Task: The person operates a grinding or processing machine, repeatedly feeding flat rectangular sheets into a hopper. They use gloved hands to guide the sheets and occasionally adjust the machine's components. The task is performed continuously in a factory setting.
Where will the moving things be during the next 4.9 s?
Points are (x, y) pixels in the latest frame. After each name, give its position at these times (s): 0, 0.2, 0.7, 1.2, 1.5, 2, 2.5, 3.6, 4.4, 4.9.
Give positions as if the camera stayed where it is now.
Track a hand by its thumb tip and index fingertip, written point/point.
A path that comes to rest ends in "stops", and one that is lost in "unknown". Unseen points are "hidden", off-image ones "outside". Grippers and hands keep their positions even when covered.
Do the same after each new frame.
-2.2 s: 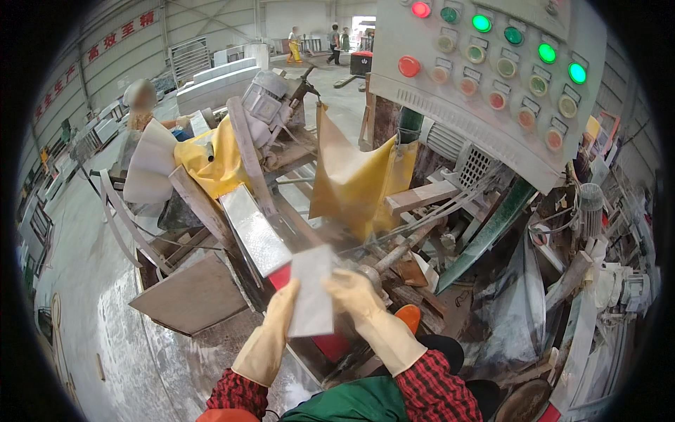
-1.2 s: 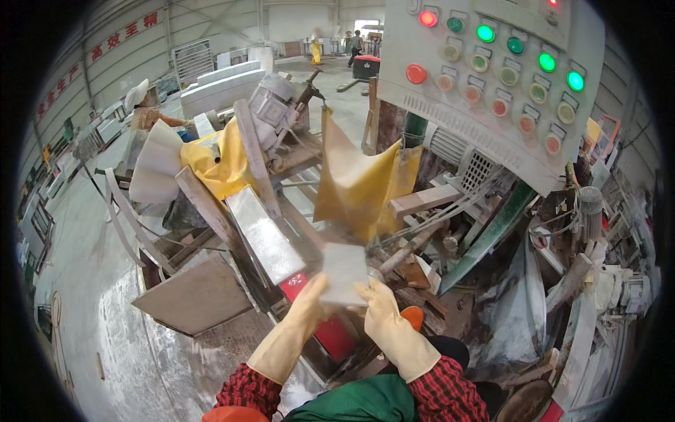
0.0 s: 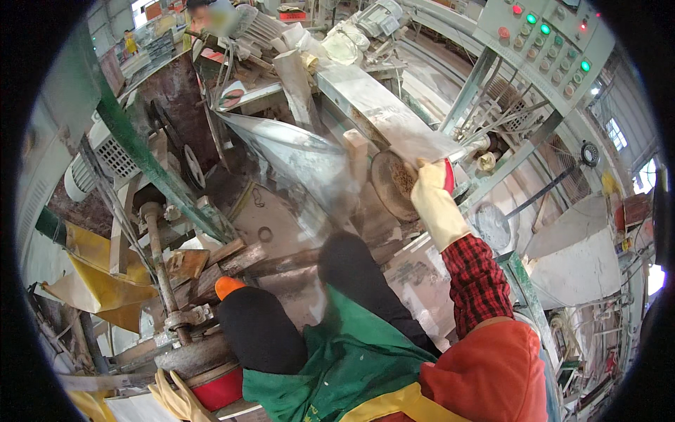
pale rectangular stone tile: (427, 148) (439, 155) (430, 154) (431, 152) (438, 140) hidden hidden (414, 137) stops
pale rectangular stone tile: (137, 408) (137, 408) (137, 408) (137, 408) (137, 408) (137, 408) (170, 413) (170, 258) (290, 180) (278, 178)
left hand: (171, 374)/(159, 371) (172, 373)/(160, 370) (172, 375)/(159, 373) (178, 374)/(162, 370) (182, 376)/(167, 373) (192, 369)/(175, 367) (193, 376)/(185, 364) (218, 359)/(201, 351) (160, 372)/(154, 369) (161, 371)/(155, 369)
right hand: (422, 157)/(428, 146) (435, 162)/(440, 153) (421, 169)/(428, 160) (424, 164)/(428, 160) (422, 164)/(424, 161) (164, 312)/(150, 300) (191, 407)/(170, 386) (179, 234)/(180, 225) (312, 186)/(308, 185) (292, 192)/(290, 185)

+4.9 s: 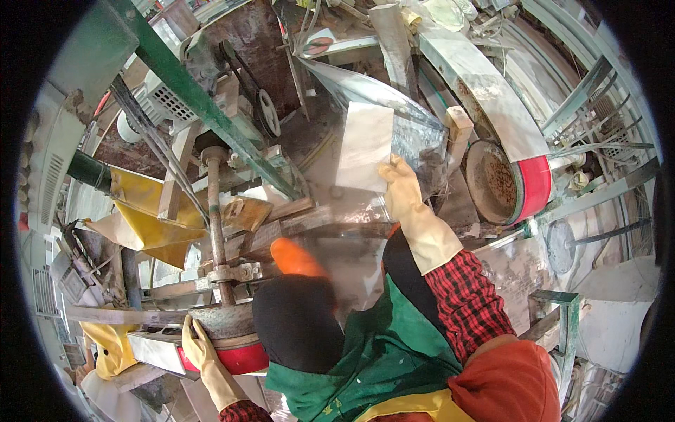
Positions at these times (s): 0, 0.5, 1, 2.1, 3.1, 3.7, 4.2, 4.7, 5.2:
pale rectangular stone tile: (365, 147) (411, 134) (431, 128) (535, 166) (550, 171) (523, 149) stops
left hand: (193, 322)/(187, 318) (195, 322)/(187, 317) (198, 320)/(188, 313) (197, 327)/(187, 322) (212, 324)/(201, 317) (212, 335)/(196, 329) (221, 331)/(201, 324) (226, 331)/(204, 324) (233, 331)/(210, 322)
right hand: (379, 164)/(376, 155) (404, 154)/(380, 141) (417, 154)/(388, 138) (529, 174)/(538, 174) (544, 165)/(549, 162) (361, 200)/(362, 190) (377, 179)/(374, 172) (371, 196)/(369, 186) (358, 186)/(354, 177)

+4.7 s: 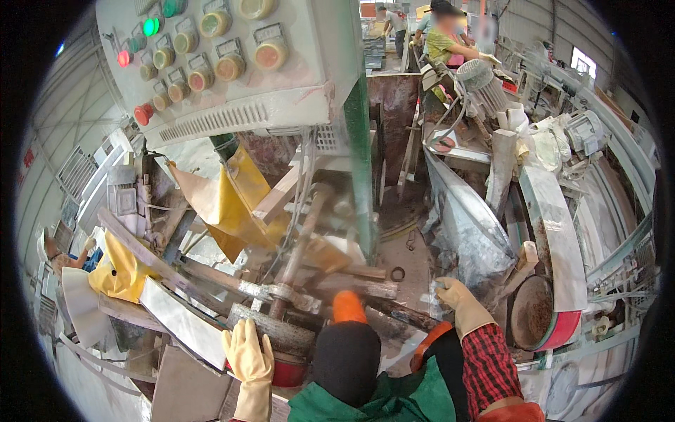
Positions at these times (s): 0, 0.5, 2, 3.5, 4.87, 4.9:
pale rectangular stone tile: (200, 338) (200, 338) (232, 281) (499, 239) (573, 308) (571, 309)
left hand: (265, 339)/(250, 323) (276, 343)/(260, 325) (291, 352)/(283, 337) (246, 331)/(239, 316) (225, 325)/(216, 315) (227, 326)/(217, 315)
right hand: (434, 291)/(434, 282) (431, 279)/(429, 270) (257, 269)/(263, 261) (486, 254)/(477, 244) (570, 317)/(570, 315) (570, 318)/(571, 316)

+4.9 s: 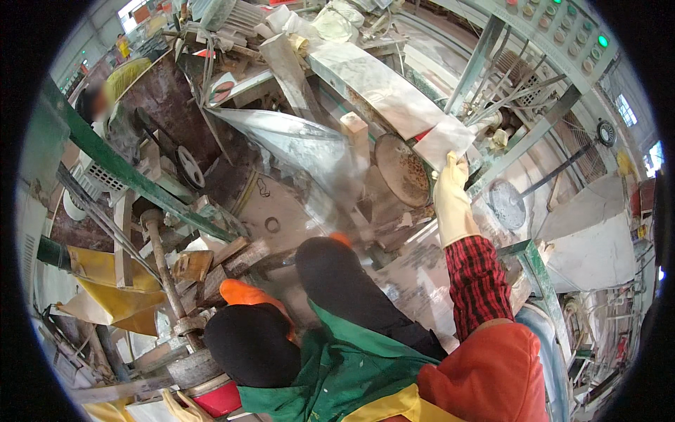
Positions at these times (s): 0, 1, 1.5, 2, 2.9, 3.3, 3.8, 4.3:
pale rectangular stone tile: (444, 143) (441, 138) (446, 139) (419, 127) stops
pale rectangular stone tile: (158, 415) (158, 415) (158, 415) (158, 415) (190, 410) (183, 411) (159, 393) (160, 352)
left hand: (179, 390)/(169, 388) (181, 394)/(168, 390) (186, 391)/(174, 387) (196, 383)/(183, 377) (185, 391)/(172, 404) (194, 398)/(175, 406) (180, 387)/(148, 393) (157, 393)/(145, 392)
right hand: (450, 151)/(451, 149) (436, 144)/(443, 144) (436, 147)/(441, 153) (262, 168)/(261, 156) (175, 367)/(178, 359) (194, 382)/(192, 377) (192, 390)/(190, 385) (160, 347)/(156, 338)

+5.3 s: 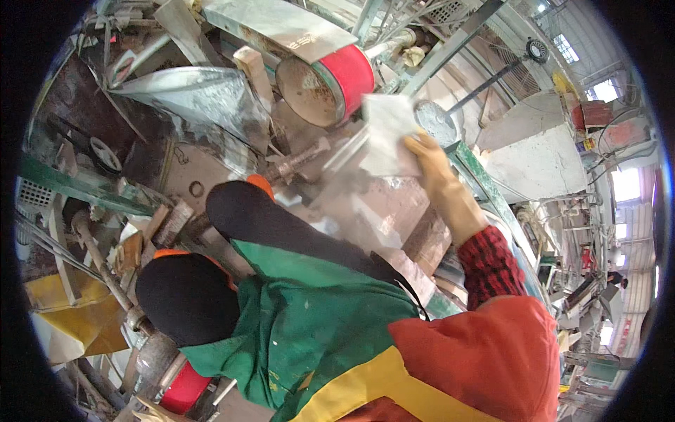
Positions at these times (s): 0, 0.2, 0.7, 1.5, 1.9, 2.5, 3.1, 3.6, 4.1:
pale rectangular stone tile: (389, 135) (449, 199) (456, 221) hidden hidden hidden hidden hidden hidden
pale rectangular stone tile: hidden hidden hidden hidden outside outside (117, 163) (293, 89) (473, 212)
right hand: (402, 141)/(398, 129) (457, 206)/(462, 187) (462, 230)/(470, 222) (387, 173)/(392, 158) (353, 187)/(351, 177) (327, 181)/(323, 172) (156, 144)/(154, 140) (311, 97)/(309, 76) (482, 217)/(485, 199)

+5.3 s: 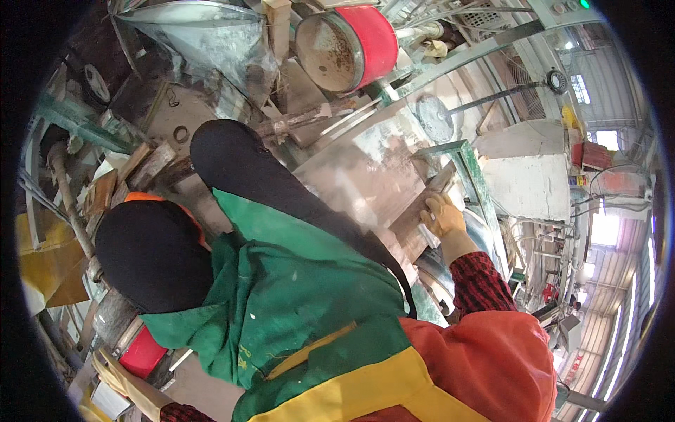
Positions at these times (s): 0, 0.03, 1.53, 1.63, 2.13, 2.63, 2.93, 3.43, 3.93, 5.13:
left hand: (109, 361)/(94, 351) (107, 359)/(93, 350) (111, 345)/(104, 347) (109, 344)/(104, 347) (108, 341)/(107, 344) (110, 339)/(102, 341) (111, 339)/(103, 341) (113, 335)/(105, 337) (112, 330)/(101, 334) (116, 318)/(103, 325)
right hand: (424, 212)/(428, 201) (425, 213)/(429, 201) (184, 111)/(179, 107) (184, 113)/(177, 110) (189, 120)/(181, 119) (190, 120)/(183, 119) (188, 121)/(183, 121) (185, 123)/(181, 121) stops

